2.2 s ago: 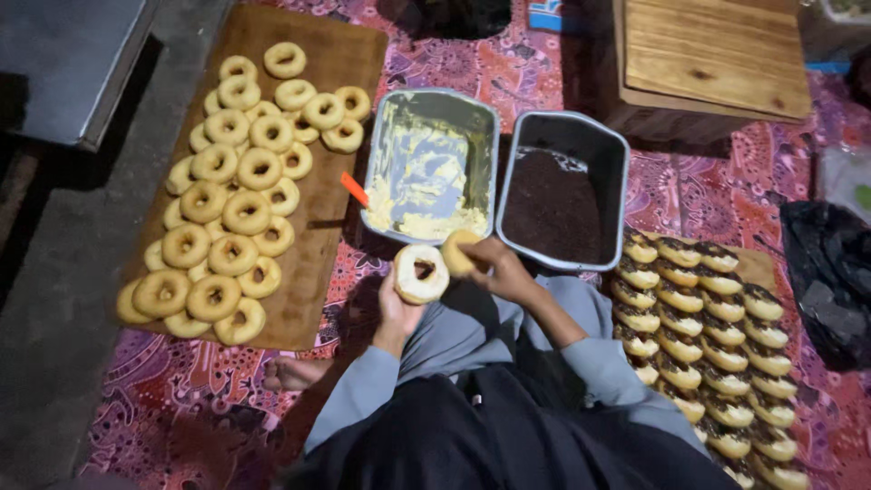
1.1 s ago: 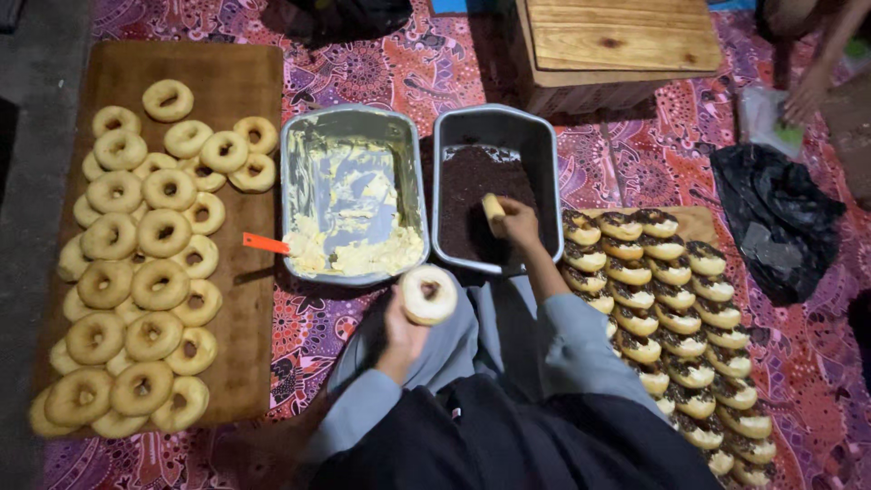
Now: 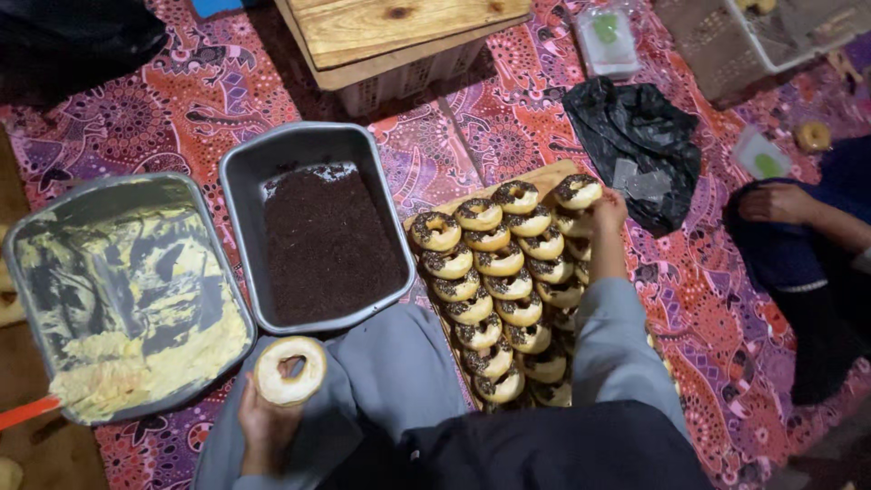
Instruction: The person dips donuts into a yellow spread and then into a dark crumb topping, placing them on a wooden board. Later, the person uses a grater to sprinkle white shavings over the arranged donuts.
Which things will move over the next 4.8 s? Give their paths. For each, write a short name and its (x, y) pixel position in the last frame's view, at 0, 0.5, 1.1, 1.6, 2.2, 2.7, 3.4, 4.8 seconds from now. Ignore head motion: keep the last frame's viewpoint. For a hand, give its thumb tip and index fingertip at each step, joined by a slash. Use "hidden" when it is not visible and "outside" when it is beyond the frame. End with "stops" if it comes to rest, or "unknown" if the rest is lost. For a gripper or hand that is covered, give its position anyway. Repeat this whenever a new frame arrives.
ring donut with spread: (577, 192) (617, 254) stops
ring donut with spread: (290, 370) (330, 369) (349, 250) (452, 257) (565, 173) (607, 234) stops
wooden board of chocolate-topped donuts: (538, 299) (538, 299) (538, 299) (538, 299) (538, 299) (538, 299) (553, 310) (596, 373)
left hand: (245, 373)/(281, 349) (295, 358)/(325, 347) (301, 331)/(336, 331) (281, 333)/(320, 333) (259, 329)/(309, 332) (262, 331)/(310, 334) (255, 327)/(304, 326) (248, 328)/(303, 331)
right hand: (595, 188)/(597, 179) (447, 258)/(433, 255) (332, 272)/(328, 260) (473, 255)/(458, 247) (580, 172)/(585, 160) (536, 198)/(538, 181) (433, 205)/(444, 208) (492, 254)/(496, 252)

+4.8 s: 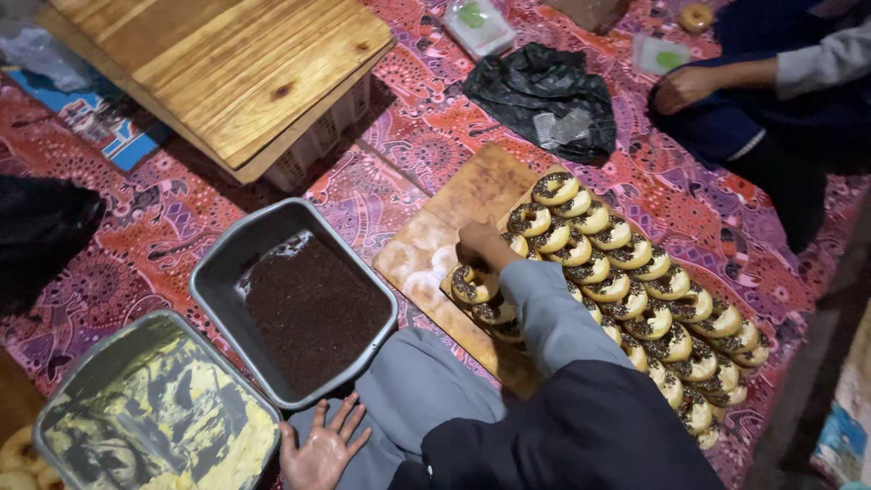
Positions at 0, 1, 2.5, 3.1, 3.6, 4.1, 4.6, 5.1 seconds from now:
metal hand grater: hidden outside (551, 403) (418, 320) (471, 298) (491, 279) (491, 290) (490, 306)
pale cheese block: hidden outside (547, 410) (527, 379) (503, 318) (498, 279) (490, 273) (496, 271)
left hand: (278, 422)/(326, 401) (402, 415)/(393, 411) (528, 442)/(532, 410) (421, 365)/(418, 349) (466, 330)/(470, 328) (484, 300)/(486, 314) (487, 312)/(488, 320) (487, 321)/(487, 335)
right hand: (464, 249)/(468, 245) outside (558, 408)/(540, 392) (536, 379)/(530, 362) (500, 324)/(517, 305) (503, 279)/(514, 261) (494, 276)/(505, 263) (496, 267)/(507, 257)

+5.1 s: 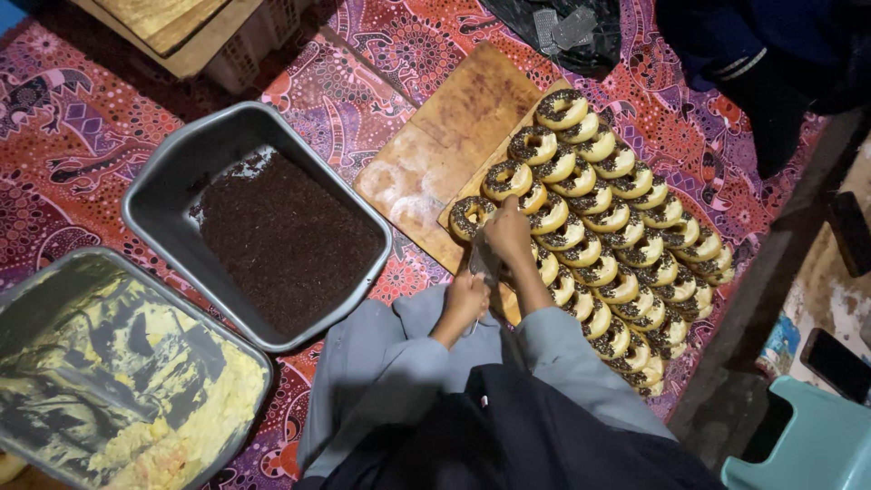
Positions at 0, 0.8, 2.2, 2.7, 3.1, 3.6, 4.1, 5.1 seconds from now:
metal hand grater: (483, 256) (506, 250) (520, 270) (530, 316) (544, 282) (538, 311) (563, 295) (577, 316)
pale cheese block: (495, 220) (518, 252) (535, 263) (535, 263) (560, 287) (550, 274) (585, 306) (601, 325)
left hand: (483, 274)/(482, 289) (499, 278)/(501, 285) (521, 297)/(521, 312) (528, 340)/(527, 355) (540, 309)/(539, 325) (538, 332)/(540, 357) (556, 320)/(554, 337) (571, 341)/(565, 356)
right hand: (494, 215)/(506, 204) (520, 253)/(533, 236) (536, 264)/(549, 250) (544, 262)/(554, 247) (566, 285)/(578, 268) (552, 270)/(563, 262) (589, 304)/(601, 289) (605, 326)/(614, 310)

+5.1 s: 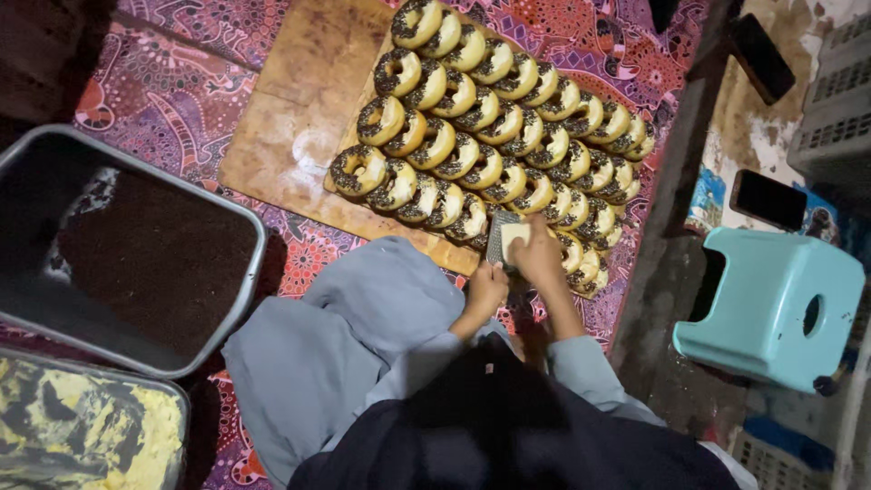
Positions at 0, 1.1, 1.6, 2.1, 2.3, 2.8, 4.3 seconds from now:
metal hand grater: (501, 237) (521, 244) (513, 278) (553, 261) (548, 261) (541, 319) (598, 294)
pale cheese block: (516, 241) (542, 250) (526, 233) (580, 271) (566, 267) (570, 258) (624, 301)
left hand: (501, 263)/(500, 279) (520, 272)/(519, 284) (509, 303)/(506, 323) (545, 291)/(543, 309) (544, 289)/(542, 302) (541, 330)/(537, 341) (590, 320)/(586, 335)
right hand: (519, 241)/(525, 222) (548, 248)/(556, 232) (536, 233)/(542, 219) (582, 269)/(593, 253) (570, 264)/(577, 249) (575, 254)/(581, 239) (626, 296)/(635, 281)

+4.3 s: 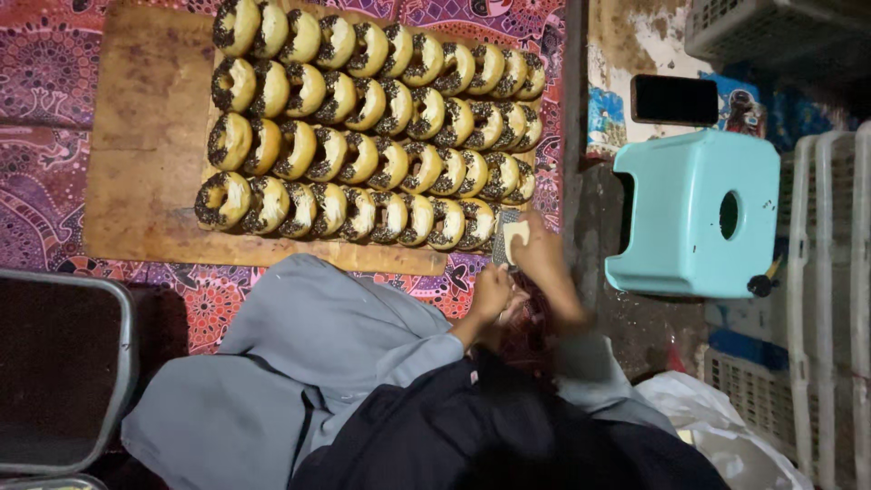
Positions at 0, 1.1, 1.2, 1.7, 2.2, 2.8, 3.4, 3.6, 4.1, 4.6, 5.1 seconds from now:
metal hand grater: (508, 237) (529, 243) (529, 245) (525, 294) (524, 283) (528, 255) (490, 308) (418, 304) (243, 275) (58, 167) (89, 194)
pale cheese block: (517, 240) (547, 245) (545, 243) (543, 238) (566, 258) (541, 246) (559, 243) (557, 236) (363, 189) (130, 140) (158, 184)
left hand: (505, 265)/(507, 281) (529, 268)/(527, 274) (529, 268)/(527, 275) (528, 323)/(523, 341) (518, 305)/(522, 319) (528, 274)/(522, 286) (480, 335)/(476, 351) (409, 331)/(411, 354) (261, 313)/(271, 324) (86, 213)/(93, 215) (106, 232)/(114, 242)
right hand: (517, 234)/(523, 216) (549, 240)/(554, 226) (548, 236)/(553, 222) (547, 233)/(552, 220) (568, 251)/(572, 241) (544, 239)/(550, 228) (561, 234)/(562, 226) (569, 228)/(563, 222) (370, 183)/(361, 165) (125, 143)/(129, 108) (153, 188)/(168, 151)

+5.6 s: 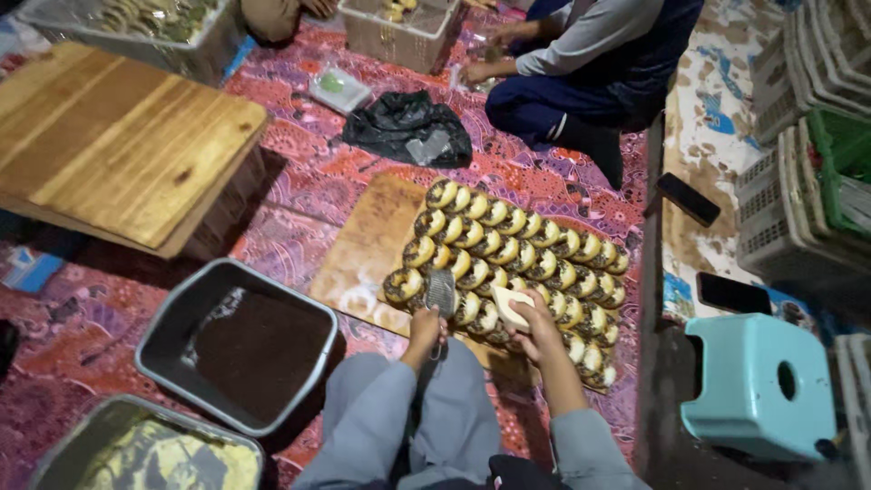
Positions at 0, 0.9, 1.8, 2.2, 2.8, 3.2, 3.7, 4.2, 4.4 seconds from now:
metal hand grater: (440, 293) (432, 258) (453, 280) (451, 276) (470, 284) (466, 292) (488, 289) (489, 318) (505, 313)
pale cheese block: (513, 306) (436, 244) (470, 258) (454, 257) (484, 259) (466, 260) (508, 276) (485, 266) (515, 266)
left hand: (437, 300)/(443, 315) (434, 281)/(433, 289) (455, 299)/(457, 315) (456, 298)/(458, 307) (473, 304)/(471, 321) (470, 309)/(472, 324) (489, 310)/(489, 321) (495, 341)/(488, 349) (503, 338)/(502, 350)
right hand: (513, 299)/(517, 288) (433, 252)/(444, 231) (468, 260)/(477, 245) (454, 259)/(463, 242) (483, 257)/(493, 242) (466, 261)/(474, 248) (507, 275)/(514, 262) (486, 265)/(494, 252) (516, 268)/(518, 255)

